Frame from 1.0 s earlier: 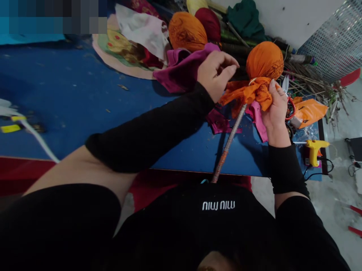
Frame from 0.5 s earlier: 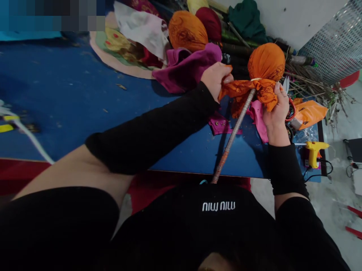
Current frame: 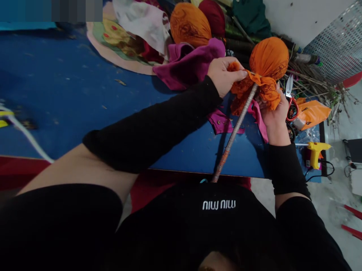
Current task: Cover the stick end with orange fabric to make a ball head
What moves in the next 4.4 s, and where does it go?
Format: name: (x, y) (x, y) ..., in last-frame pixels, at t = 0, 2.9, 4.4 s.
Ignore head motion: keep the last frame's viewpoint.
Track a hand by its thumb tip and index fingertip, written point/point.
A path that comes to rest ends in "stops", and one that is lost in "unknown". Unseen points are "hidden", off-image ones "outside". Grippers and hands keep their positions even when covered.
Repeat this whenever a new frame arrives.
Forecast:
stick with orange fabric ball head: (259, 80) (249, 81) (296, 16)
right hand: (277, 83)/(266, 85) (252, 31)/(256, 30) (280, 80)/(251, 86)

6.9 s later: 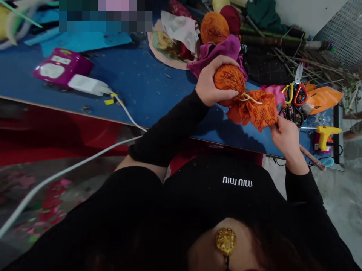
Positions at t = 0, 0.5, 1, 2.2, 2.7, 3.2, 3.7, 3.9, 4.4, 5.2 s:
stick with orange fabric ball head: (243, 98) (241, 88) (240, 95) (242, 97) (245, 100) (243, 98) (243, 98) (242, 98) (241, 95) (245, 93)
left hand: (241, 96)/(239, 68) (228, 69)/(233, 62) (241, 94)/(241, 90) unknown
right hand: (269, 121)/(267, 124) (253, 112)/(260, 122) (259, 110)/(259, 99) (256, 95)/(251, 97) (253, 94)/(252, 100) (257, 95)/(258, 86) (243, 92)/(247, 97) (242, 91)/(247, 97) (244, 89)/(248, 95) (251, 86)/(250, 95)

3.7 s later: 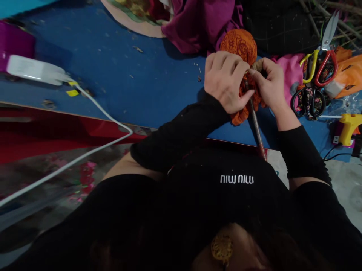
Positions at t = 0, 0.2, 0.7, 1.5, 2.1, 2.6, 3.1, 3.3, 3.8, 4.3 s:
stick with orange fabric ball head: (247, 78) (245, 78) (244, 73) (249, 71) (246, 71) (246, 73) (248, 74) (246, 74) (247, 71) (248, 71)
left hand: (247, 89)/(248, 74) (244, 77)/(244, 78) (238, 73)/(233, 77) (237, 64)/(227, 72) (234, 66)/(225, 73) (239, 65)/(227, 72) (247, 76)/(247, 75) (241, 70)/(241, 78) (237, 73)/(232, 75) (241, 68)/(240, 75)
right hand: (246, 68)/(253, 76) (246, 68)/(252, 76) (247, 64)/(253, 74) (258, 59)/(257, 73) (257, 59)/(255, 72) (259, 66)/(260, 64) (249, 69)/(248, 77) (251, 67)/(253, 76) (262, 58)/(262, 68) (246, 74)/(245, 68)

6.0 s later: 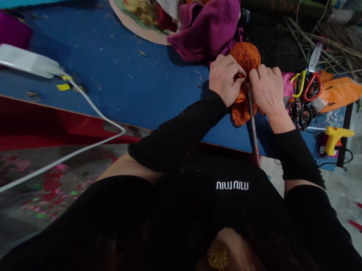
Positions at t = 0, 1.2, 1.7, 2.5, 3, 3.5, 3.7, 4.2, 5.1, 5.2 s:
stick with orange fabric ball head: (247, 81) (246, 88) (248, 87) (247, 89) (248, 93) (249, 94) (247, 95) (249, 91) stops
left hand: (244, 95)/(251, 83) (241, 89)/(259, 74) (244, 83)/(254, 74) (242, 80)/(251, 74) (246, 79)/(254, 79) (248, 84)/(258, 80) (246, 84)/(255, 83) (246, 85)/(253, 78) stops
right hand: (246, 77)/(246, 79) (247, 88)/(244, 96) (249, 88)/(253, 85) (251, 83)/(252, 83) (250, 87)/(247, 89) (251, 90)/(249, 91) (251, 91)/(250, 94) (250, 83)/(254, 90) (247, 88)/(251, 89) (247, 88)/(251, 90)

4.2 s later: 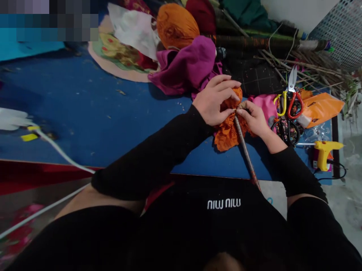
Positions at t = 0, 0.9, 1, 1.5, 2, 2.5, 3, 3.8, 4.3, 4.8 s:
left hand: (231, 110)/(236, 102) (229, 110)/(237, 102) (229, 110)/(237, 102) (232, 110)/(237, 102) (228, 105)/(238, 98) (226, 105)/(239, 99) (230, 117)/(240, 95) (235, 112)/(239, 96) (232, 109)/(228, 112) (231, 108)/(230, 113)
right hand: (234, 108)/(239, 113) (232, 113)/(237, 112) (232, 112)/(237, 112) (235, 113)/(237, 117) (247, 106)/(250, 105) (235, 122)/(230, 122) (236, 110)/(241, 111) (239, 105)/(245, 112) (236, 108)/(241, 112) (235, 109)/(233, 111)

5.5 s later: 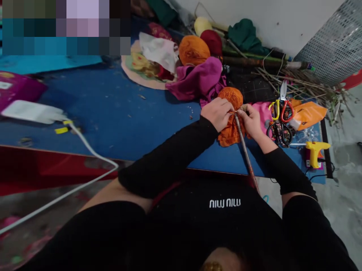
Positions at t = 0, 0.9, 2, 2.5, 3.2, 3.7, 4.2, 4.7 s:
stick with orange fabric ball head: (234, 114) (236, 114) (243, 98) (248, 107) (247, 111) (245, 114) stops
left hand: (230, 111)/(232, 113) (233, 110)/(229, 113) (234, 89)/(237, 92) (237, 96)/(240, 94) (240, 95)/(242, 98) (242, 103)/(244, 106) (236, 103)/(240, 103) (236, 102)/(240, 103)
right hand: (237, 109)/(241, 114) (239, 108)/(242, 113) (247, 91)/(246, 94) (248, 94)/(252, 99) (250, 98)/(253, 104) (248, 99)/(250, 106) (248, 101)/(248, 104) (244, 102)/(242, 105)

